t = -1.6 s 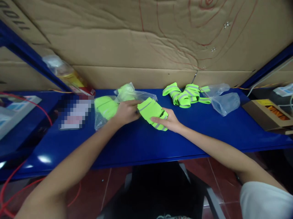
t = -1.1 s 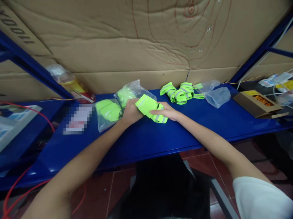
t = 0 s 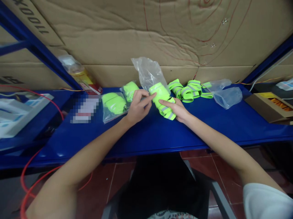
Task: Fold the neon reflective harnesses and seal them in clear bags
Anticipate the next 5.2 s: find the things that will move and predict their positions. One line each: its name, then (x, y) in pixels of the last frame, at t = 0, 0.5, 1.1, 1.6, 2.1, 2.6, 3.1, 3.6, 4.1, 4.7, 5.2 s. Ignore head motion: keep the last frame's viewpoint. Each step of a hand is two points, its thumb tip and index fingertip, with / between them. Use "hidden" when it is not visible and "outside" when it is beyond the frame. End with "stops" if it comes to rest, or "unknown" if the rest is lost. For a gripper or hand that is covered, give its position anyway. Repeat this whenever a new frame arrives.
neon yellow reflective harness: (163, 101) (164, 96) (159, 101) (158, 102) (157, 100) (157, 99) (157, 97) stops
clear plastic zip bag: (149, 74) (149, 78) (152, 93) (154, 96) (154, 96) (155, 96) (157, 97) (158, 98) stops
left hand: (150, 100)/(159, 93) (157, 105)/(164, 97) (164, 110)/(158, 99) (163, 109)/(161, 100) (161, 106)/(157, 98) (161, 113)/(159, 96) (156, 103)/(156, 98) (155, 108)/(159, 102) (154, 107)/(155, 100) (151, 106)/(151, 106) (152, 106)/(156, 103)
right hand: (157, 102)/(159, 100) (161, 98)/(162, 97) (163, 96)/(159, 100) (162, 98)/(160, 101) (161, 100)/(160, 103) (160, 103)/(161, 104) (160, 106)/(165, 107) (160, 109)/(159, 100) (159, 107)/(161, 105) (163, 106)/(156, 99) (163, 104)/(160, 107)

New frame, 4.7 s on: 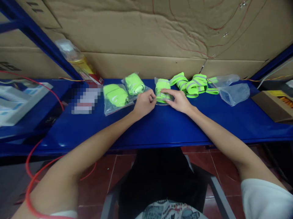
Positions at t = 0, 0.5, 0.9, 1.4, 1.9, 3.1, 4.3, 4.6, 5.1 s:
left hand: (153, 100)/(154, 100) (155, 100)/(159, 97) (156, 104)/(161, 102) (154, 101)/(155, 101) (155, 99)/(156, 99) (154, 100)/(156, 101) (155, 100)/(157, 102) (151, 101)/(155, 101) (161, 99)/(161, 99)
right hand: (167, 101)/(159, 92) (166, 99)/(163, 101) (164, 104)/(165, 101) (162, 104)/(160, 100) (162, 98)/(162, 101) (163, 98)/(163, 102) (170, 98)/(168, 100) (175, 98)/(171, 98) (172, 98)/(169, 100)

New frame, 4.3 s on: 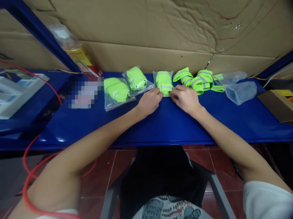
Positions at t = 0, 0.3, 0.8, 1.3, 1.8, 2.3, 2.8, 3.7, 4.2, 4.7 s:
left hand: (158, 96)/(159, 98) (154, 97)/(158, 98) (164, 95)/(164, 95) (169, 98)/(168, 98) (169, 96)/(167, 97) (170, 96)/(170, 97) (168, 96)/(168, 96) (164, 95)/(164, 97) stops
right hand: (174, 95)/(172, 96) (179, 94)/(175, 95) (175, 95)/(172, 97) (176, 97)/(172, 99) (175, 96)/(172, 98) (175, 97)/(173, 99) (174, 96)/(171, 98) (170, 95)/(169, 97) stops

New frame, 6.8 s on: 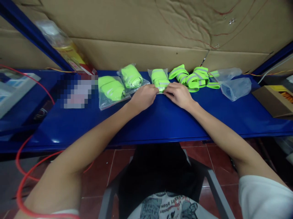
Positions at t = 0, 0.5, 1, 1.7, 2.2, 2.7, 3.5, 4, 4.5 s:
neon yellow reflective harness: (160, 80) (160, 81) (156, 77) (154, 71) stops
clear plastic zip bag: (159, 81) (159, 81) (155, 77) (154, 71) stops
neon yellow reflective harness: (186, 78) (186, 78) (186, 78) (182, 75) (170, 81) (170, 98) (179, 98) (189, 91) (204, 82)
left hand: (153, 95)/(156, 96) (153, 94)/(157, 95) (151, 91)/(153, 92) (158, 90)/(158, 80) (164, 94)/(159, 66) (157, 79)/(158, 98) (172, 112)/(171, 94) (146, 79)/(158, 78) (163, 103)/(162, 100)
right hand: (164, 93)/(163, 95) (172, 92)/(169, 94) (166, 88)/(163, 91) (181, 81)/(184, 72) (189, 62)/(179, 65) (182, 78)/(169, 88) (178, 75)/(173, 80) unknown

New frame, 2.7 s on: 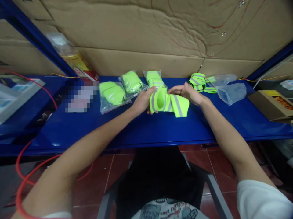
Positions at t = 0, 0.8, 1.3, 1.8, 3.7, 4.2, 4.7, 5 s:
neon yellow reflective harness: (168, 102) (178, 102) (187, 96) (199, 88) (165, 118) (156, 109) (154, 104) (157, 108)
left hand: (157, 85)/(157, 103) (171, 116)/(170, 98) (146, 85)/(158, 84) (163, 108)/(161, 104) (125, 101)/(127, 93) (128, 74)/(122, 73) (117, 59)/(113, 66) (133, 65)/(123, 78)
right hand: (180, 84)/(168, 93) (176, 81)/(172, 85) unknown

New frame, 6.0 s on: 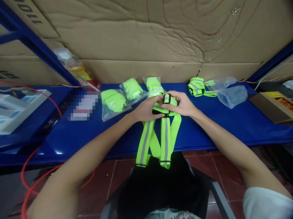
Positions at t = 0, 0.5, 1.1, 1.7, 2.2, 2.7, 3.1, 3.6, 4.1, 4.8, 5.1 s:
neon yellow reflective harness: (160, 123) (160, 122) (160, 122) (161, 123) (164, 126) (166, 126) (166, 126) (168, 127) (168, 127) (168, 128) (167, 124)
left hand: (165, 115)/(164, 105) (164, 114)/(162, 100) (163, 114)/(160, 102) (158, 103)/(150, 107) (156, 108)/(146, 108) (161, 116)/(155, 109) (160, 116)/(159, 109) (162, 122)/(164, 110) (162, 117)/(164, 108) (161, 108)/(161, 104) (159, 105)/(160, 106)
right hand: (162, 109)/(161, 100) (165, 105)/(162, 99) (164, 107)/(163, 101) (162, 109)/(160, 97) (162, 115)/(160, 107) (165, 115)/(161, 106) (167, 113)/(162, 107) (166, 116)/(164, 109) (167, 114)/(170, 107) (165, 109)/(171, 106) (167, 108)/(167, 107)

